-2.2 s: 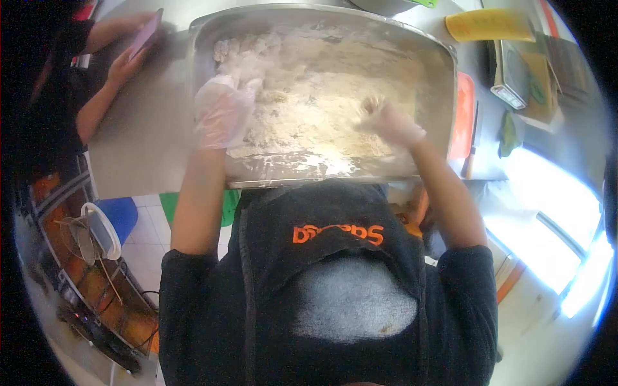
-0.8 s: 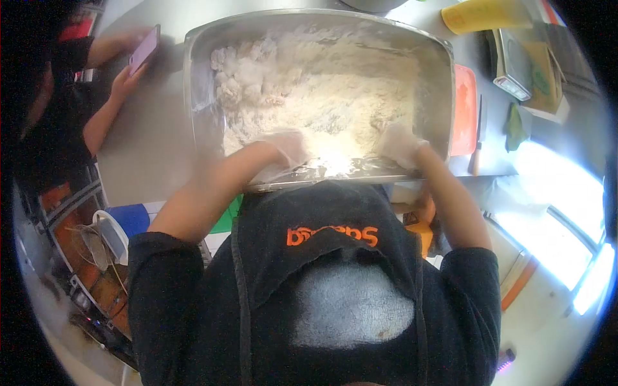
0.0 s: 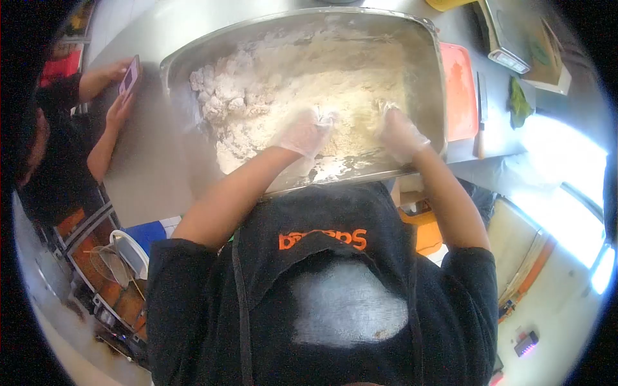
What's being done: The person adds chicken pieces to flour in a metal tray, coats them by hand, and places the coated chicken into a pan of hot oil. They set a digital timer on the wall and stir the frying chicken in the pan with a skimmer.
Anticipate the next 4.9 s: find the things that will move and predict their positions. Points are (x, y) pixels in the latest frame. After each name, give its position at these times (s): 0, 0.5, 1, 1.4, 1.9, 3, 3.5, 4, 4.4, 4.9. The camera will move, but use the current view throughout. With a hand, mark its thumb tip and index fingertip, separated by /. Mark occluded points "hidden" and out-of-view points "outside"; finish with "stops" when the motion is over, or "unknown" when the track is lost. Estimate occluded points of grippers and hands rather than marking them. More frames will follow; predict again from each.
floured chicken piece: (326, 118) (299, 120) (228, 133) hidden hidden hidden hidden hidden hidden hidden
left hand: (330, 126)/(325, 123) (308, 138)/(300, 134) (233, 142)/(228, 137) (262, 150)/(249, 154) (351, 164)/(338, 159) (393, 93)/(383, 99) (432, 104)/(419, 110) (427, 126)/(413, 129) (410, 161)/(396, 160) (375, 134)/(367, 118)
right hand: (373, 125)/(381, 110) (386, 81)/(388, 69) (374, 79)/(372, 66) (372, 124)/(358, 116) (354, 109)/(354, 106) (357, 87)/(379, 66) (370, 93)/(374, 63) (400, 81)/(383, 49) (433, 73)/(397, 52) (405, 84)/(407, 62)

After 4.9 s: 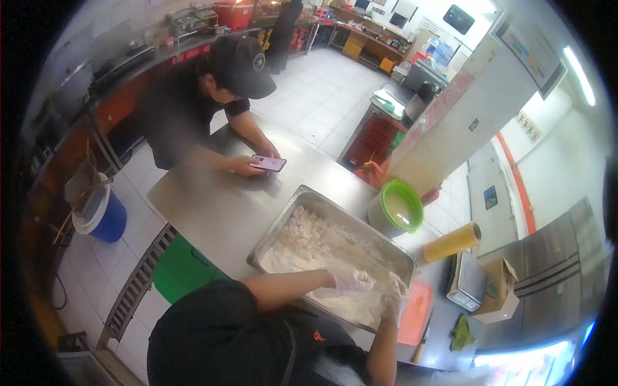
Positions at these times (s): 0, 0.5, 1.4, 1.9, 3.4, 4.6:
metal tray of flour: (333, 258) (333, 258) (349, 267) (284, 318) hidden hidden
left hand: (372, 288)/(368, 286) (379, 256)/(374, 235) (271, 233)/(260, 226) (181, 316)/(170, 313) unknown
right hand: (391, 281)/(396, 273) (361, 288)/(363, 290) (390, 315)/(395, 320) (406, 332)/(411, 319) (29, 241)/(33, 236) (27, 192)/(29, 191)

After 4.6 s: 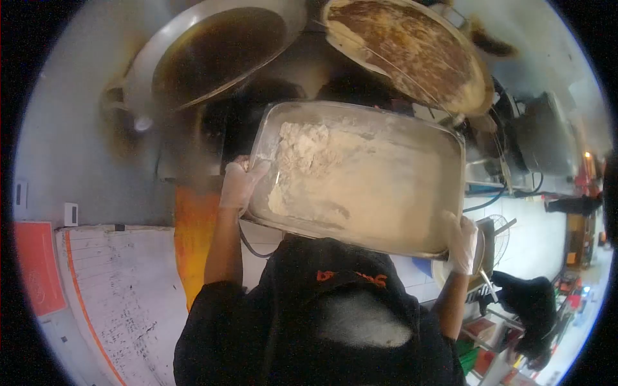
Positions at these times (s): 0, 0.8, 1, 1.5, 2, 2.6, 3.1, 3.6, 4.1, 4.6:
metal tray of flour: (357, 179) (350, 169) (340, 165) (338, 164) (338, 165) (334, 170) (317, 167) (344, 173) (347, 170) (347, 167)
handful of floured chicken: hidden (301, 149) (291, 149) (307, 128) (331, 125) (230, 50) (232, 58) (211, 56) hidden hidden
left hand: (264, 162)/(259, 160) (261, 160)/(249, 159) (255, 157)/(244, 156) (254, 157)/(243, 157) (255, 156)/(243, 159) (257, 157)/(248, 160) (259, 156)/(252, 164) (260, 158)/(248, 163) (257, 156)/(249, 160) (256, 155)/(254, 155)
right hand: (448, 221)/(451, 223) (293, 162)/(299, 138) (282, 147)/(280, 122) (296, 140)/(303, 127) (329, 136)/(335, 128) (221, 35)/(220, 27) (217, 45)/(220, 45) (261, 111)/(265, 94) (289, 171)/(283, 135) (277, 161)/(277, 130)

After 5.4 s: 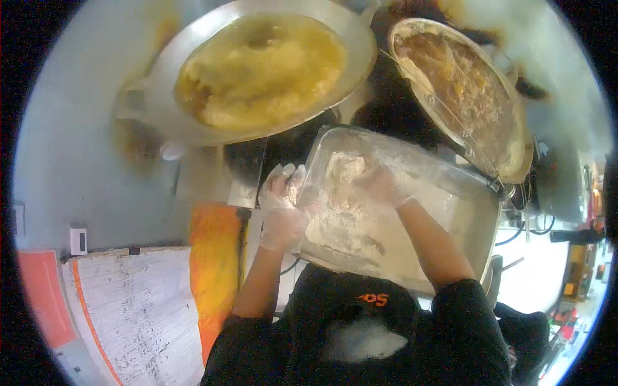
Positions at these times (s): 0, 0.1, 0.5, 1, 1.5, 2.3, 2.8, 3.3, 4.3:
handful of floured chicken: (348, 169) (350, 171) (370, 169) (410, 179) (398, 180) (372, 180) (391, 177) (294, 40) (198, 83)
left hand: (322, 199)/(295, 171) (327, 208)/(305, 172) (347, 226)/(329, 224) (249, 212)/(245, 210) (240, 213)/(245, 213) (235, 209)/(242, 208) (213, 244)/(225, 243) (236, 275)/(248, 276) (257, 295)/(270, 299)
right hand: (357, 182)/(362, 171) (369, 188)/(367, 172) (374, 178)/(372, 169) (413, 188)/(401, 173) (401, 189)/(392, 175) (375, 201)/(365, 196) (402, 189)/(397, 179) (291, 40)/(278, 26) (182, 29)/(186, 8)

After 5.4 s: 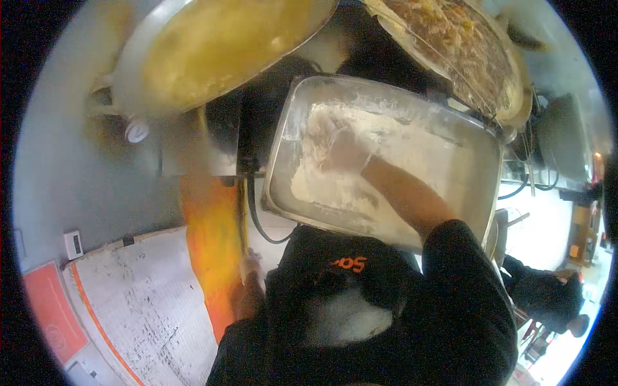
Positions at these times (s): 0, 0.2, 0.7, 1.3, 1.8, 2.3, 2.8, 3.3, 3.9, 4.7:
handful of floured chicken: (323, 140) (322, 135) (318, 140) (324, 154) (359, 133) (295, 26) (223, 13) outside hidden hidden
left hand: (250, 247)/(257, 255) (251, 250)/(260, 256) (253, 249)/(259, 258) (254, 252)/(262, 261) (253, 250)/(264, 258) (258, 248)/(265, 257) (256, 255)/(265, 263) (250, 253)/(259, 252) (353, 136)/(360, 146) (386, 193)/(388, 175)
right hand: (321, 159)/(311, 131) (311, 163)/(305, 132) (314, 154)/(310, 129) (329, 171)/(317, 149) (340, 133)/(344, 120) (305, 1)/(280, 8) outside (260, 52)/(253, 12) (340, 187)/(344, 157) (408, 171)/(412, 152)

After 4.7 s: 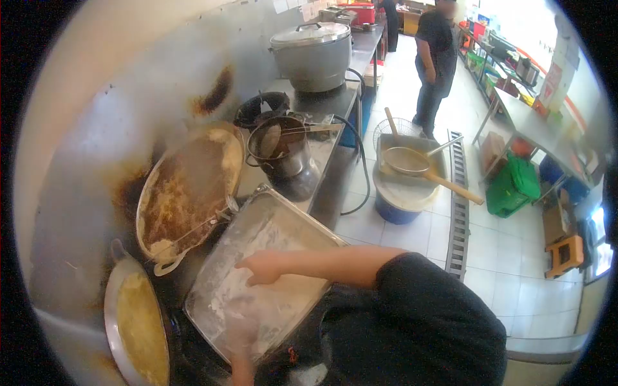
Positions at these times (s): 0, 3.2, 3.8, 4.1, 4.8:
right hand: (250, 283)/(242, 272) (256, 333)/(239, 327) (251, 336)/(242, 334) (260, 329)/(251, 325) (336, 147)/(327, 141)

